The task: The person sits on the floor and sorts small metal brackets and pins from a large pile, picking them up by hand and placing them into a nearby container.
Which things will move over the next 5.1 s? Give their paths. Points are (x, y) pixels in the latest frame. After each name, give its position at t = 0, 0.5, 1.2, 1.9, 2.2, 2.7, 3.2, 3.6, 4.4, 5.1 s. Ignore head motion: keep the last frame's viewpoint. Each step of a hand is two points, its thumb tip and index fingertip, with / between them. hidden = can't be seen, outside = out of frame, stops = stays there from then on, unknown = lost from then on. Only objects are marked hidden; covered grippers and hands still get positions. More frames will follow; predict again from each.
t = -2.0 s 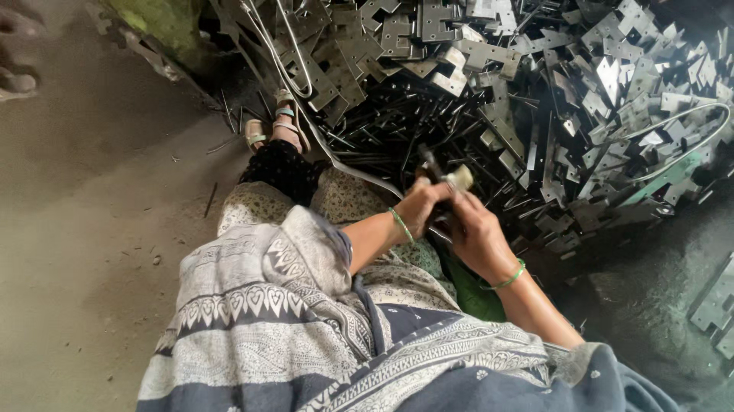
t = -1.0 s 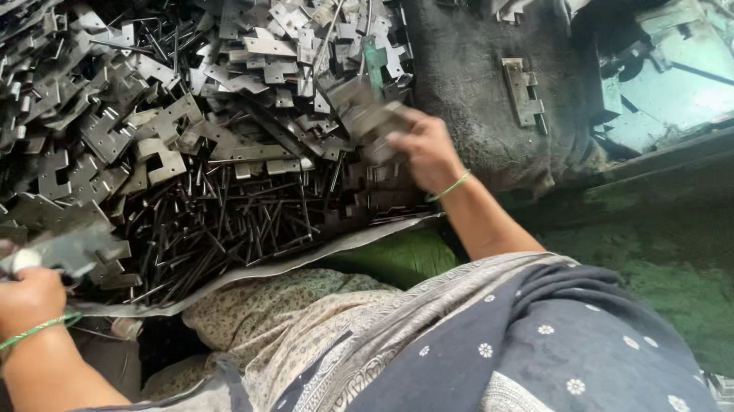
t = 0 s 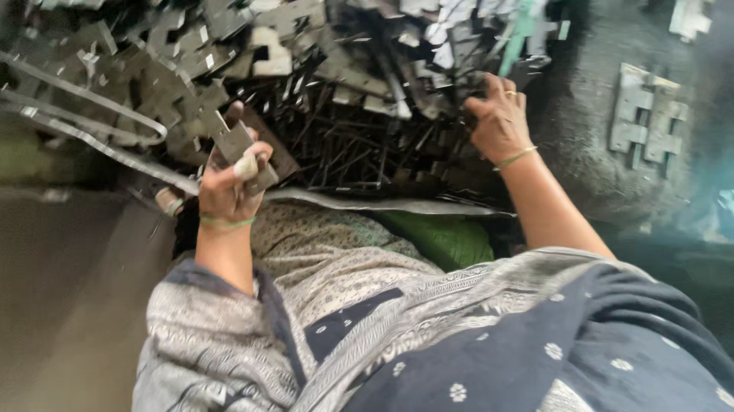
notched steel hinge leaf: (243, 147) (329, 160) (293, 160) (472, 77) (654, 83) (618, 114) (618, 114) (618, 114) (618, 114) hidden
dark steel hinge leaf: hidden (485, 87) (416, 142) (477, 83) (655, 86) (623, 116) (623, 116) (623, 116) (623, 116) hidden
shiny steel hinge leaf: hidden hidden hidden hidden (261, 131) (267, 144) (220, 141) (287, 157) (253, 176) (266, 174)
notched steel hinge leaf: hidden hidden hidden hidden hidden hidden (349, 80) (364, 129) (386, 135) (355, 148)
left hand: (251, 166)/(238, 111) (335, 156)/(345, 141) (321, 141)/(320, 126) (294, 159)/(259, 105) (287, 155)/(233, 96) (292, 146)/(294, 138) (237, 157)/(208, 108) (291, 141)/(302, 120) (262, 156)/(253, 141) (278, 159)/(269, 143)
right hand: (479, 130)/(467, 108) (526, 78)/(527, 60) (426, 134)/(422, 104) (488, 111)/(496, 70) (635, 122)/(661, 80) (386, 118)/(384, 76) (398, 109)/(372, 72) (394, 121)/(375, 103) (406, 129)/(412, 114) (419, 101)/(423, 93)

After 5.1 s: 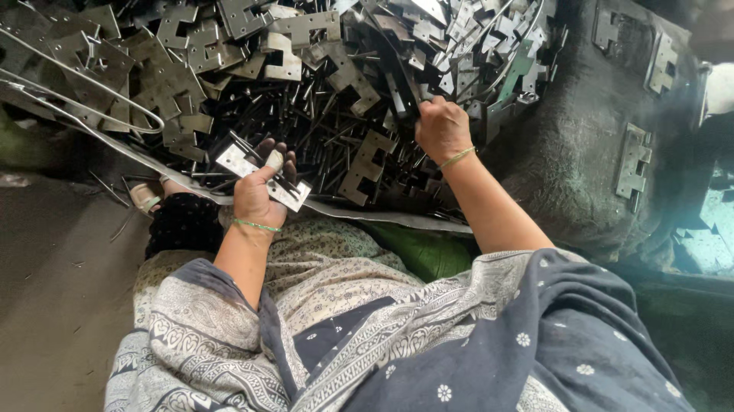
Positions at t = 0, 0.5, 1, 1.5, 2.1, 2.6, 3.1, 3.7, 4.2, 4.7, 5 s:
shiny steel hinge leaf: (263, 174) (315, 177) (347, 187) (464, 106) (590, 133) hidden hidden hidden hidden hidden hidden
notched steel hinge leaf: (367, 167) (367, 167) (367, 167) (367, 167) (367, 167) (311, 166) (297, 132) (200, 139) (328, 171) (402, 125) (433, 129)
dark steel hinge leaf: (422, 101) (374, 137) (353, 186) (467, 109) (593, 135) hidden hidden hidden hidden hidden hidden
grey steel hinge leaf: hidden hidden hidden hidden hidden hidden (377, 124) (380, 152) (330, 172) (400, 128) (436, 130)
left hand: (276, 161)/(269, 144) (333, 170)/(340, 139) (323, 151)/(355, 150) (369, 177)/(351, 146) (335, 195)/(349, 187) (324, 172)/(329, 160) (299, 143)/(295, 131) (212, 118)/(214, 112) (314, 142)/(349, 142) (366, 111)/(356, 94) (344, 115)/(352, 99)
right hand: (418, 123)/(423, 116) (404, 164)/(402, 151) (363, 152)/(335, 131) (489, 134)/(492, 109) (502, 129)/(502, 110) (374, 120)/(398, 97) (392, 132)/(396, 118) (389, 167)/(388, 145) (354, 176)/(335, 168) (427, 142)/(421, 119) (448, 148)/(449, 121)

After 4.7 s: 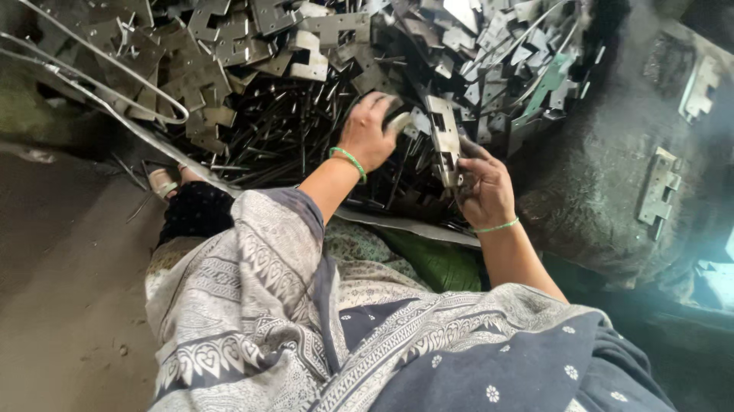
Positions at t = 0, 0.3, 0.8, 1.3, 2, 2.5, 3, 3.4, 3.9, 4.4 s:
notched steel hinge leaf: (444, 140) (473, 147) (646, 126) (604, 154) (604, 154) (604, 154) (604, 154) (604, 154) hidden hidden
grey steel hinge leaf: (447, 142) (480, 148) (650, 126) (608, 156) (608, 156) (608, 156) (608, 156) (608, 156) hidden hidden
shiny steel hinge leaf: hidden hidden (366, 118) (277, 100) (362, 161) (343, 130) (254, 141) (285, 150) (370, 136) (628, 119)
grey steel hinge leaf: hidden hidden hidden hidden (478, 150) (494, 158) (471, 161) (487, 136) (380, 132) (629, 121)
left hand: (401, 122)/(393, 105) (378, 123)/(389, 109) (336, 123)/(343, 92) (266, 125)/(261, 89) (355, 166)/(354, 164) (324, 150)/(326, 135) (246, 114)/(245, 103) (300, 131)/(305, 117) (377, 142)/(389, 140) (319, 84)/(303, 36)
right hand: (459, 159)/(454, 136) (478, 167)/(481, 142) (626, 166)/(646, 134) (463, 174)/(487, 142) (466, 170)/(490, 138) (485, 169)/(486, 151) (499, 145)/(496, 133) (508, 113)/(505, 105) (402, 167)/(391, 136) (616, 156)/(643, 122)

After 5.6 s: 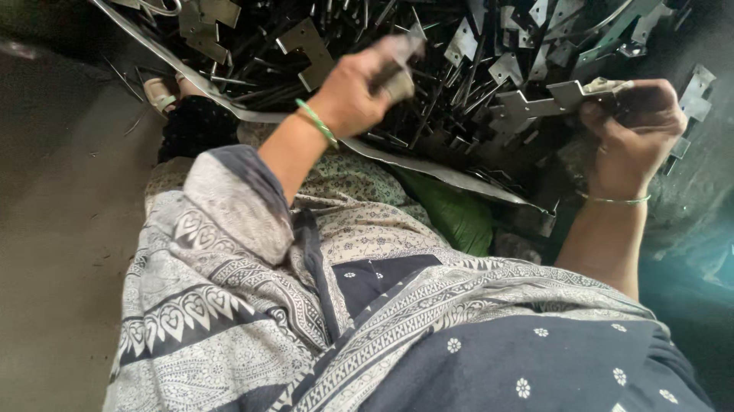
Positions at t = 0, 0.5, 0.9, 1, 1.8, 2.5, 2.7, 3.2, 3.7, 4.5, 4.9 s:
notched steel hinge leaf: (396, 63) (384, 64) (433, 111) (440, 119) (727, 130) (710, 145) (710, 145) (710, 145) (710, 145) hidden hidden
grey steel hinge leaf: (550, 101) (564, 120) (465, 108) (448, 123) (730, 133) (713, 147) (713, 147) (713, 147) (713, 147) hidden hidden
brownish steel hinge leaf: (307, 54) (307, 54) (307, 54) (307, 54) (339, 63) (318, 38) (386, 61) (390, 107) (298, 81) (491, 87) outside
grey steel hinge leaf: hidden hidden hidden hidden hidden (500, 138) (534, 112) (533, 125) (520, 91) (496, 88) outside
left hand: (402, 94)/(406, 83) (400, 72)/(403, 61) (434, 112)/(450, 102) (445, 116)/(461, 114) (336, 75)/(308, 20) (334, 56)/(328, 4) (393, 89)/(379, 81) (369, 115)/(376, 107) (316, 56)/(307, 35) (383, 79)/outside (270, 2)/outside
right hand: (596, 107)/(621, 91) (588, 87)/(575, 89) (457, 139)/(473, 80) (443, 157)/(451, 100) (699, 149)/outside (517, 145)/(508, 127) (553, 116)/(550, 107) (560, 106)/(571, 99) (541, 125)/(556, 99) (511, 116)/(508, 82) (728, 154)/outside

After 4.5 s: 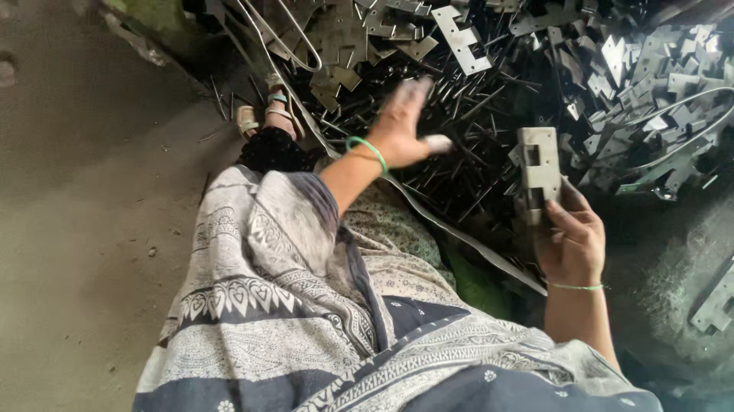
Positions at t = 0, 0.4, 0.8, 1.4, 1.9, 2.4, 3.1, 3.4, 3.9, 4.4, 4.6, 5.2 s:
brownish steel hinge leaf: (539, 172) outside outside outside outside outside hidden hidden hidden hidden hidden hidden
grey steel hinge leaf: (542, 174) outside outside outside outside outside hidden hidden hidden hidden hidden hidden
brownish steel hinge leaf: hidden hidden (353, 37) (458, 47) (374, 54) (437, 105) (365, 77) (318, 95) (409, 140) (440, 154) (457, 132) (599, 170)
grey steel hinge leaf: hidden hidden hidden hidden (548, 122) (558, 149) (518, 164) (514, 177) (513, 180) (448, 155) (462, 134) (602, 174)
left hand: (442, 145)/(423, 77) (362, 66)/(355, 50) (350, 53)/(348, 39) (415, 48)/(410, 33) (409, 69)/(406, 52) (429, 112)/(428, 102) (375, 79)/(374, 72) (304, 70)/(318, 64) (431, 131)/(437, 110) (439, 142)/(456, 148) (470, 157)/(466, 142) (368, 63)/(329, 7)
right hand: (553, 200)/(555, 171) outside outside (578, 167)/(589, 156) (552, 153)/(553, 144) (556, 149)/(565, 141) (545, 162)/(550, 154) (541, 174)/(554, 154) (541, 167)/(565, 127) (451, 165)/(450, 142) (475, 173)/(474, 142) (617, 200)/(627, 176)

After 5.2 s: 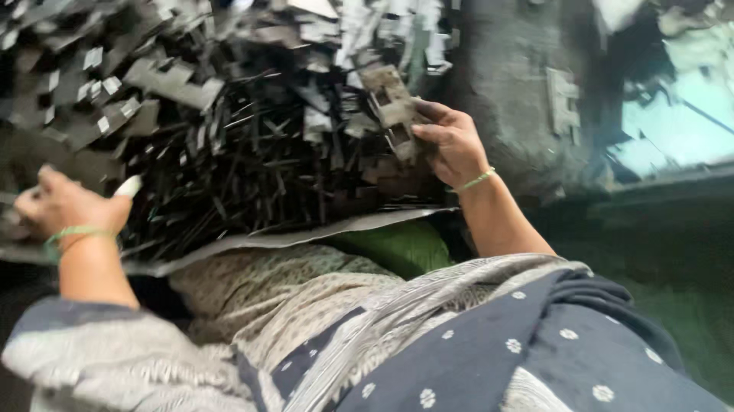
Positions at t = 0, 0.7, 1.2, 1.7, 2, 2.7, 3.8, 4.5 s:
brownish steel hinge leaf: (392, 111) (522, 98) (522, 98) (522, 98) (522, 98) hidden hidden hidden
grey steel hinge leaf: (396, 113) (525, 100) (525, 100) (525, 100) (525, 100) hidden hidden hidden
notched steel hinge leaf: hidden (133, 146) outside (212, 197) (218, 193) (280, 201) (497, 96) (497, 96)
dark steel hinge leaf: hidden hidden hidden (362, 123) (346, 157) (290, 200) (500, 97) (500, 97)
notched steel hinge leaf: hidden hidden hidden hidden hidden hidden (67, 184) (328, 177)
grey steel hinge leaf: hidden hidden hidden hidden hidden hidden (372, 159) (412, 113)
left hand: (150, 164)/(63, 150) (132, 160)/(124, 147) outside (234, 187)/(228, 163) (240, 183)/(241, 168) (304, 188)/(305, 182) (77, 217)/(46, 204) (312, 189)/(307, 154)
right hand: (420, 126)/(414, 99) (482, 101)/(485, 77) (368, 110)/(386, 62) (376, 138)/(378, 132) (356, 165)/(349, 154) (315, 226)/(286, 193) (375, 170)/(377, 145) (419, 143)/(415, 100)

